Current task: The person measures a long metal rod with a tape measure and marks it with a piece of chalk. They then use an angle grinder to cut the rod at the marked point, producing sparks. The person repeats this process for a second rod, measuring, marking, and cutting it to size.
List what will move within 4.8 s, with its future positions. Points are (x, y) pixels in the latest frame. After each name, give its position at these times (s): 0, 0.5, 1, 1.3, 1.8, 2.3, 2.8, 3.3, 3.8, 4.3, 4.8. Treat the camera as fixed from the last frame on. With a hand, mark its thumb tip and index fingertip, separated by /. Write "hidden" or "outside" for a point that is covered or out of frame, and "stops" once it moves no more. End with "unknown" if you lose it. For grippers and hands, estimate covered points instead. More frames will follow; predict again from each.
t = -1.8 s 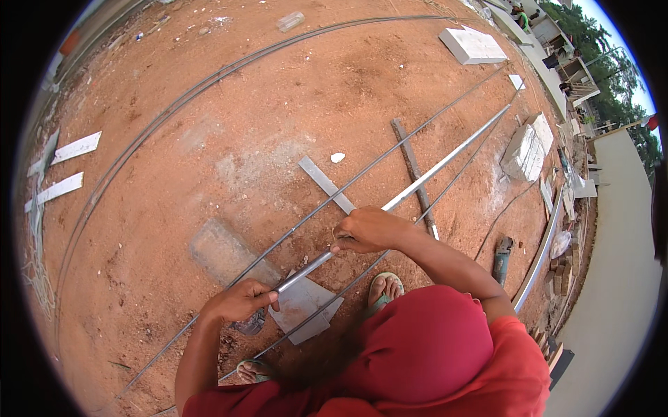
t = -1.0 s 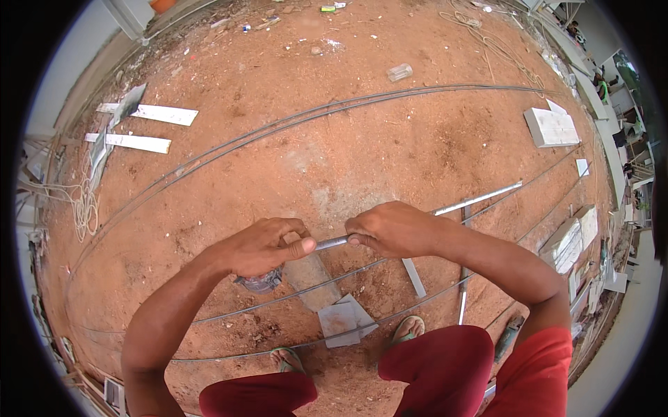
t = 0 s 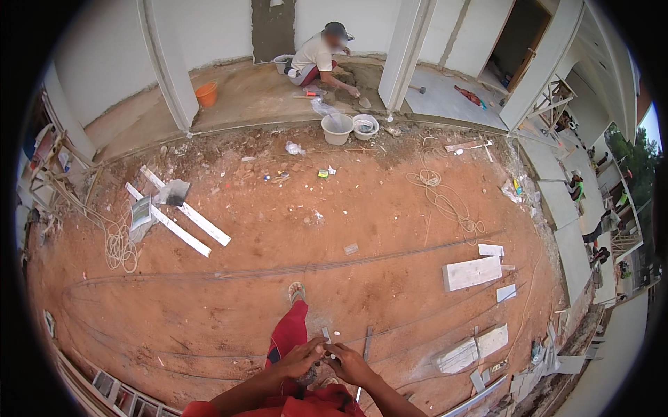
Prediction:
tape measure: (313, 370) (292, 240) (326, 148) (359, 115) (339, 109) (293, 97) (241, 98) (237, 95) (266, 107) (303, 124) (349, 147)
left hand: (321, 346)/(325, 341) (285, 240)/(300, 254) (302, 170)/(308, 182) (263, 199)/(265, 208) (265, 208)/(269, 215) (195, 152)/(196, 157) (191, 146)/(192, 151) (180, 141)/(183, 144) (187, 149)/(189, 154) (229, 144)/(230, 147) (305, 135)/(304, 140)
right hand: (327, 359)/(323, 344) (291, 260)/(299, 255) (330, 168)/(327, 173) (364, 127)/(360, 132) (349, 114)/(344, 118) (304, 102)/(301, 108) (246, 105)/(249, 111) (238, 108)/(245, 115) (240, 207)/(232, 210) (256, 213)/(257, 221) (349, 164)/(344, 177)

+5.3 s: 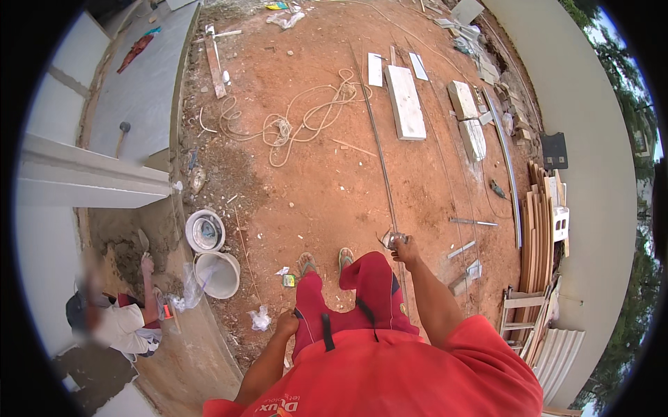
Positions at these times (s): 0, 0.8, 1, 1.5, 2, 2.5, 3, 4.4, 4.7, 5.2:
tape measure: (395, 240) (413, 135) stops
left hand: (299, 314)/(299, 313) (379, 290)/(374, 292) (382, 285)/(378, 286) (367, 280)/(364, 277) (317, 273)/(310, 269) (372, 275)/(364, 281) (478, 289)/(469, 290) (553, 272)/(550, 277) (557, 275)/(556, 281) (549, 292)/(547, 295)
right hand: (396, 237)/(399, 240) (411, 137)/(417, 142) (412, 132)/(418, 136) (386, 253)/(381, 260) (390, 291)/(398, 282) (433, 319)/(430, 322) (482, 331)/(474, 335) (565, 273)/(560, 275) (564, 265)/(559, 266) (559, 271)/(558, 270)

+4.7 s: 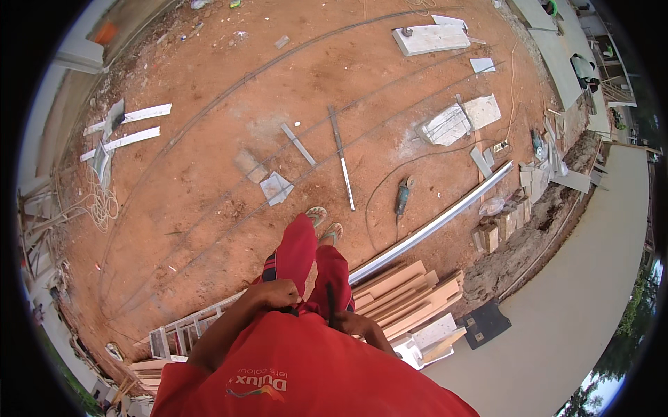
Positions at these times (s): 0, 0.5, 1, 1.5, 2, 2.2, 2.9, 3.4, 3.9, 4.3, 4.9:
teal angle grinder: (403, 197) (403, 197) (403, 197) (403, 197) (403, 197) (403, 197) (403, 197) (414, 198) (408, 199) (390, 207) (369, 205)
grey concrete brick: (252, 167) (252, 167) (252, 167) (252, 167) (254, 166) (254, 166) (266, 156) stops
left hand: (300, 302)/(288, 306) (271, 319)/(266, 320) (225, 228)/(228, 228) (240, 186)/(234, 179) (250, 152)/(237, 149) (251, 152)/(237, 150) (243, 129)/(236, 132) (238, 149)/(235, 152) (288, 159)/(285, 161) (349, 199)/(356, 192) (334, 207)/(347, 209)
right hand: (335, 336)/(329, 329) (318, 326)/(320, 326) (286, 235)/(290, 231) (276, 192)/(284, 175) (259, 189)/(267, 165) (257, 188)/(266, 166) (319, 174)/(327, 165) (401, 206)/(416, 209) (395, 200)/(402, 210) (373, 206)/(380, 212) (352, 208)/(354, 204)

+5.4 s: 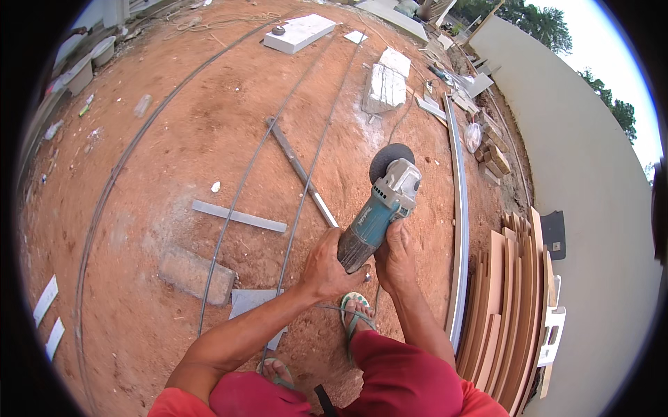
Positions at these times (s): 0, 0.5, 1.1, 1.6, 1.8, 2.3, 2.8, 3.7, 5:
teal angle grinder: (376, 214) (379, 235) (398, 242) (438, 211) (433, 188) (263, 236) (235, 243) stops
long thin metal rod: (217, 248) (217, 248) (217, 248) (217, 248) (217, 248) (214, 270) (219, 272) stops
left hand: (364, 267)/(348, 235) (369, 286)/(357, 258) (391, 281)/(376, 261) (430, 293)/(421, 260) (356, 321)/(355, 315) (193, 326)/(193, 330) (205, 322)/(206, 323) stops
right hand: (399, 225)/(377, 210) (407, 242)/(376, 230) (435, 233)/(399, 228) (428, 228)/(438, 220) (433, 209)/(440, 188) (277, 253)/(277, 219) (257, 256)/(253, 226) stops

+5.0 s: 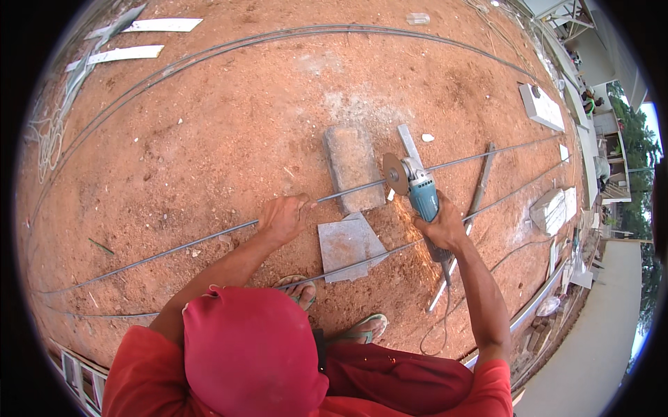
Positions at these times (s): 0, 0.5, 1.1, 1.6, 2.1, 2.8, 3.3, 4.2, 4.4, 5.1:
teal angle grinder: (423, 197) (423, 198) (423, 198) (423, 198) (425, 199) (477, 240) (491, 309) (479, 302) stops
long thin metal rod: (353, 190) (352, 190) (351, 190) (352, 190) (354, 189) (366, 175) (360, 173) outside outside (342, 148)
left hand: (313, 204)/(304, 208) (315, 204)/(305, 208) (315, 204)/(304, 209) (315, 204)/(304, 209) (315, 204)/(306, 208) (304, 199)/(296, 203) (294, 198)/(283, 205) (221, 63)/(195, 90) (192, 13)/(172, 42) (275, 189)/(271, 178)
right hand: (418, 221)/(432, 195) (419, 222)/(433, 196) (420, 222)/(433, 197) (419, 221)/(432, 198) (420, 223)/(434, 199) (466, 256)/(488, 245) (491, 308)/(482, 303) (480, 297)/(475, 299) stops

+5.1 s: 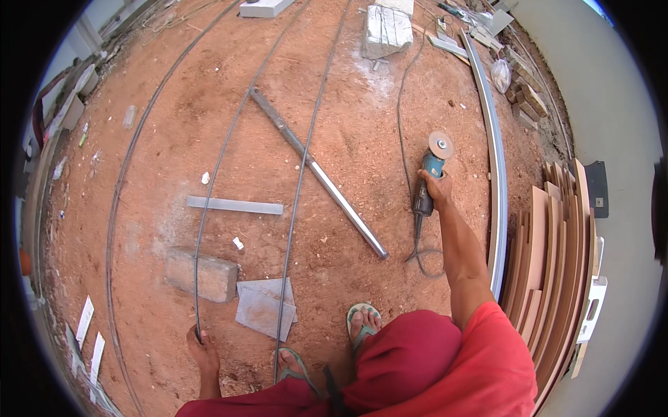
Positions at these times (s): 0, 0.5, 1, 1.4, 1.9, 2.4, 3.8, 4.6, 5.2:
teal angle grinder: (431, 169) (428, 169) (427, 169) (425, 169) (415, 179) stops
long thin metal rod: (197, 255) (196, 254) (197, 255) (196, 257) (199, 259) (196, 259) hidden (112, 289) (170, 297)
shorter thin metal rod: hidden hidden hidden hidden hidden hidden hidden (181, 187) (257, 204)
left hand: (202, 332)/(197, 326) (203, 327)/(204, 329) (202, 326)/(205, 329) (201, 326)/(206, 332) (203, 325)/(208, 334) (197, 325)/(199, 331) unknown
right hand: (421, 171)/(428, 173) (419, 174)/(432, 173) (417, 176)/(429, 177) (418, 178)/(430, 178) (325, 167)/(334, 158) (208, 202)/(205, 189) (51, 158)/(57, 146) (188, 187)/(190, 177) (255, 215)/(255, 205)

